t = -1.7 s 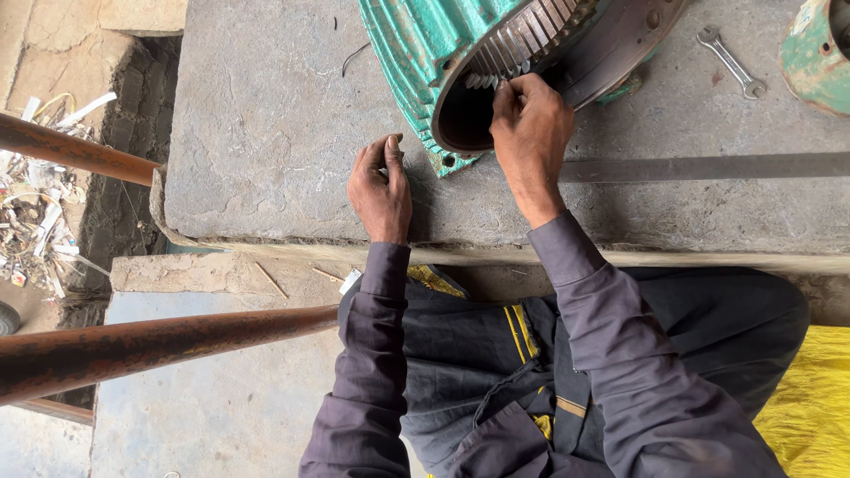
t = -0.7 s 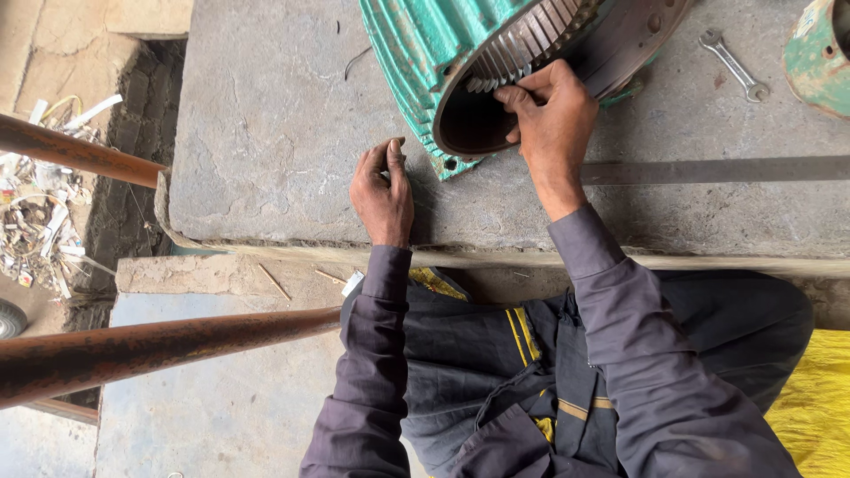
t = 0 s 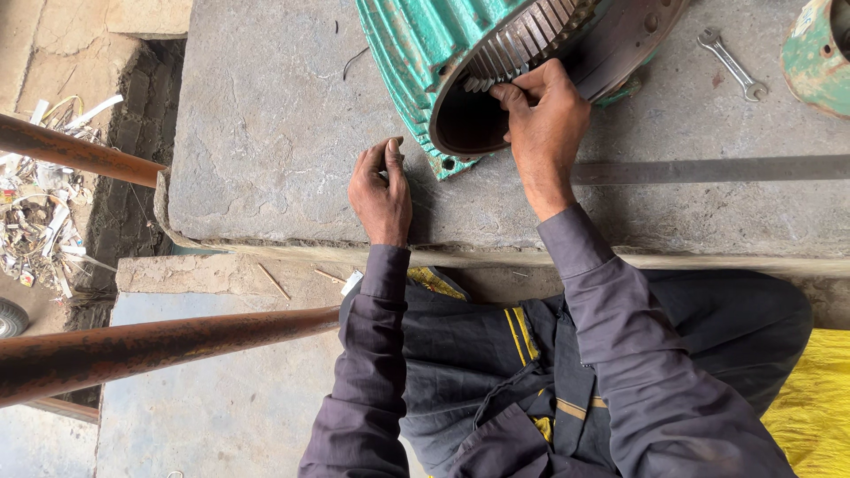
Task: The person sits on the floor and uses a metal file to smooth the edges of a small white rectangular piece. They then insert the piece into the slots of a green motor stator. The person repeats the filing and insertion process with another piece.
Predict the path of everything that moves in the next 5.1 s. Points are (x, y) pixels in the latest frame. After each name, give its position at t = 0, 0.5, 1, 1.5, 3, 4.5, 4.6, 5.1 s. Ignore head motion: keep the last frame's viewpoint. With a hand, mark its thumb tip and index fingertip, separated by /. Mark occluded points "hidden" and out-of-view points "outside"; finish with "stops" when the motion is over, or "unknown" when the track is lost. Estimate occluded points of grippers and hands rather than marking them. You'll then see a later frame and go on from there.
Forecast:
left hand: (394, 145)/(399, 143) (367, 126)/(377, 115) outside (394, 42)/(404, 24) (522, 197)/(498, 154) (564, 298)/(588, 282) (560, 293)/(584, 276) (542, 209)/(539, 203)
right hand: (499, 85)/(514, 88) (497, 89)/(516, 84) (492, 94)/(512, 103) (489, 105)/(509, 110) (633, 369)/(635, 351) (804, 404)/(810, 390) outside outside

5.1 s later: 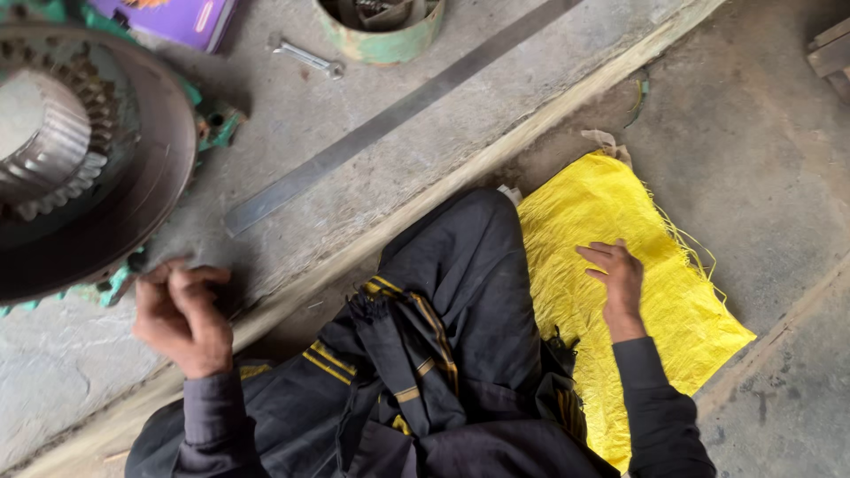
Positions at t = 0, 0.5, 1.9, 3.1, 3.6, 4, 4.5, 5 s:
small white rectangular insulation piece: hidden hidden (510, 202) (518, 238) (519, 234) (515, 247) (558, 249) (528, 229)
left hand: (178, 266)/(191, 258) (205, 257)/(214, 254) outside outside outside (199, 474)/(185, 463) outside outside
right hand: (614, 241)/(594, 241) (537, 195)/(533, 188) (525, 213)/(530, 212) (528, 215)/(522, 211) (515, 210)/(525, 191) (514, 225)/(504, 220) (541, 217)/(544, 188) (510, 209)/(493, 192)

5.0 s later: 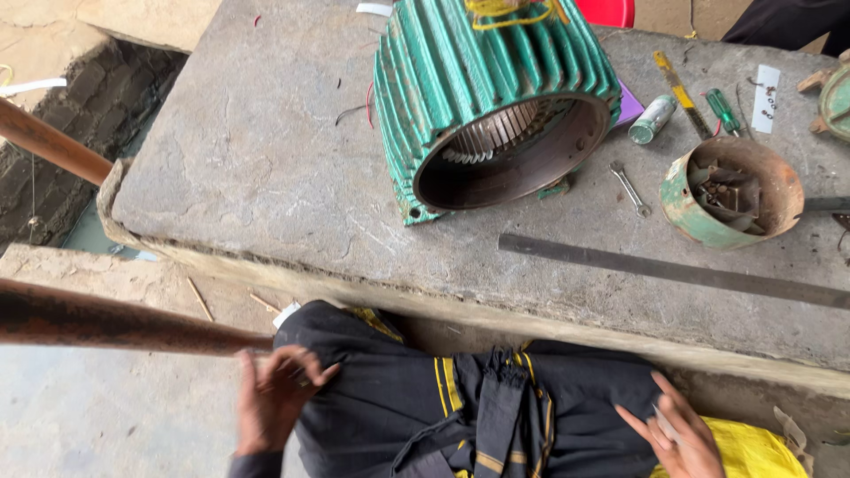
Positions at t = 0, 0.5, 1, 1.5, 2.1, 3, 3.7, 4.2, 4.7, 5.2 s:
small white rectangular insulation piece: (663, 425) (658, 439) (618, 441) (586, 459) (490, 390) (691, 444) (663, 415) (665, 467) (509, 366) (519, 277)
left hand: (239, 347)/(305, 356) (296, 376)/(266, 371) (302, 398)/(307, 367) (388, 408)/(381, 383) (479, 374)/(483, 368) (294, 376)/(275, 356) (304, 383)/(299, 356) (325, 460)/(311, 437) (508, 349)/(509, 339) (514, 261)/(516, 251)
right hand: (662, 396)/(649, 371) (661, 414)/(661, 406) (635, 426)/(635, 414) (587, 428)/(602, 379) (496, 380)/(496, 368) (652, 416)/(664, 399) (634, 424)/(652, 418) (649, 467)/(655, 431) (522, 353)/(526, 335) (534, 263)/(537, 259)

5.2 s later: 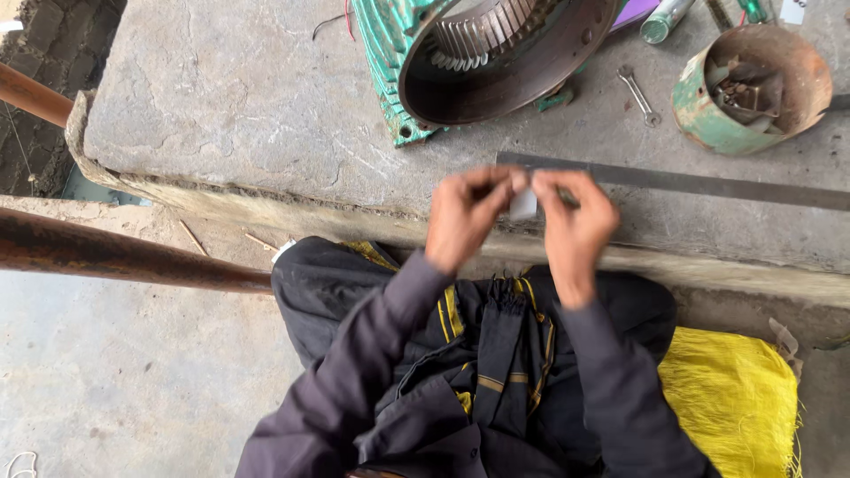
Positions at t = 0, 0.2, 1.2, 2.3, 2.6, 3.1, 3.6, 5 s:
small white rectangular insulation piece: (523, 202) (520, 167) (532, 165) (523, 170) (521, 165) (523, 169) stops
left hand: (517, 183)/(521, 174) (522, 152)/(522, 138) (520, 156)/(522, 138) (520, 156)/(519, 142) stops
right hand: (540, 186)/(543, 182) (531, 150)/(536, 146) (541, 147)/(550, 140) (535, 155)/(537, 154) stops

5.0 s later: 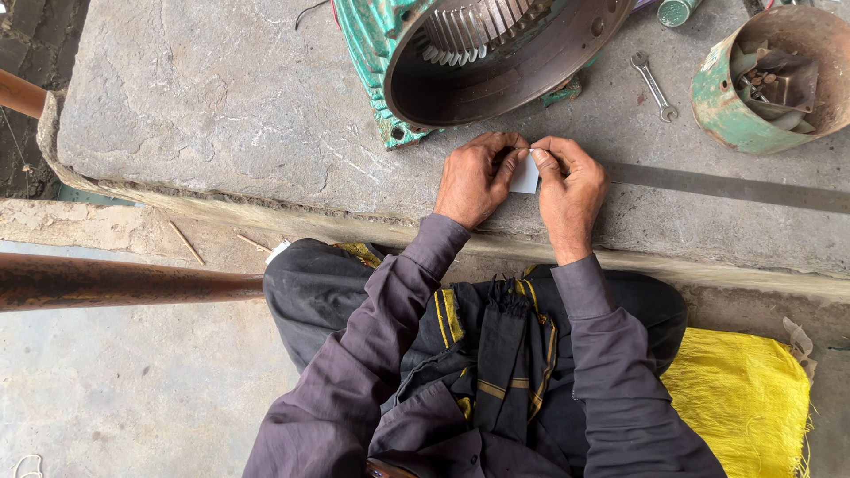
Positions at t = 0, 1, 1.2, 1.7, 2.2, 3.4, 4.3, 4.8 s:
small white rectangular insulation piece: (526, 174) (527, 174) (527, 173) (523, 175) (523, 176) (517, 179) (520, 181) (521, 192)
left hand: (523, 155)/(523, 145) (523, 158)/(520, 147) (522, 154)/(521, 146) (517, 156)/(520, 147) (529, 160)/(522, 154) (522, 159)/(520, 155) (520, 162)/(520, 155) (520, 171)/(527, 170)
right hand: (537, 150)/(539, 145) (541, 150)/(542, 146) (540, 152)/(540, 147) (538, 154)/(538, 150) (535, 151)/(537, 147) (542, 156)/(535, 154) (537, 158)/(534, 155) (544, 166)/(535, 164)

